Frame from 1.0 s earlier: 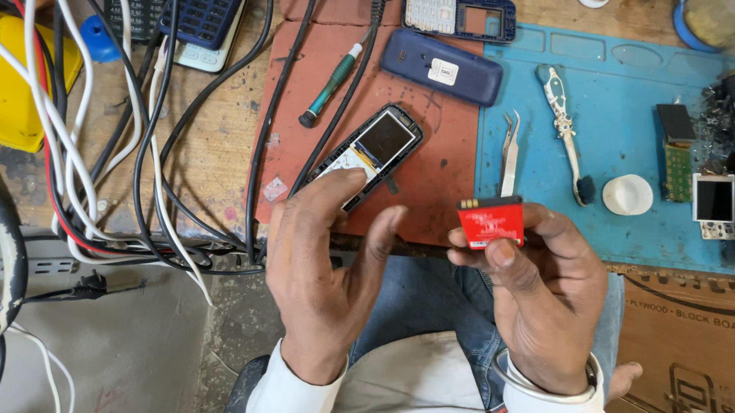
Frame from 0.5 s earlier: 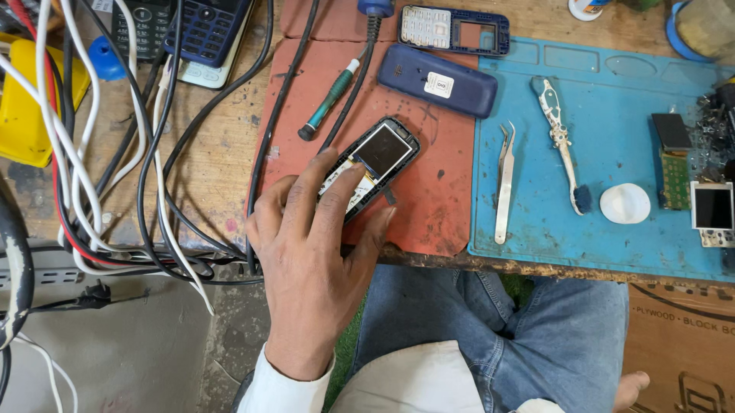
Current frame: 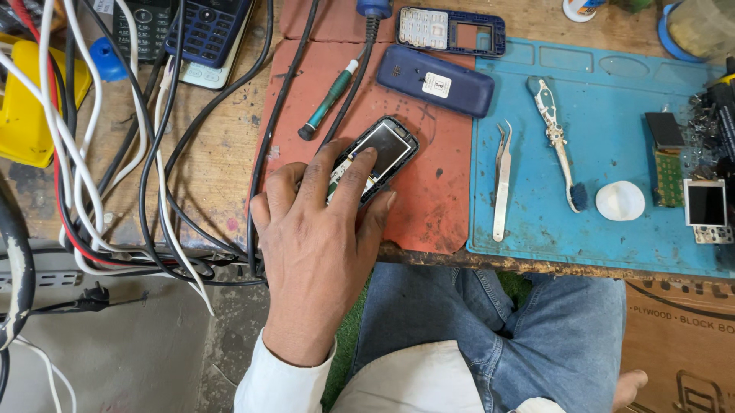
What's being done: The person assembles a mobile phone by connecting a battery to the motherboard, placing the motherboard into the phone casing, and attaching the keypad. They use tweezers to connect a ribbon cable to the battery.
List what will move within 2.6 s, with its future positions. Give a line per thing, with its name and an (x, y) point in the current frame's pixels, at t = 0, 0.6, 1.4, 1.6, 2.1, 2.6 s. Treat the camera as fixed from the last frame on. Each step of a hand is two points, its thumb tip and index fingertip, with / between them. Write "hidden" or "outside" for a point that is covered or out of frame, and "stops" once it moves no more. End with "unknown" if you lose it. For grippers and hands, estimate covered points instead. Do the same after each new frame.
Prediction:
red phone battery: hidden (495, 280) (517, 258) (490, 261) (462, 264) (407, 258)
black phone body with exposed screen and keypad board: (362, 171) (362, 171) (362, 171) (362, 171) (413, 218) (421, 223)
left hand: (386, 202)/(365, 155) (482, 306)/(479, 265) (405, 212)/(380, 160) (388, 195)/(370, 144) (376, 216)/(405, 192) (381, 219)/(413, 196)
right hand: outside (506, 299)/(512, 266) (541, 278)/(527, 251) (501, 280)/(532, 231) (483, 278)/(527, 248) (417, 262)/(440, 224)

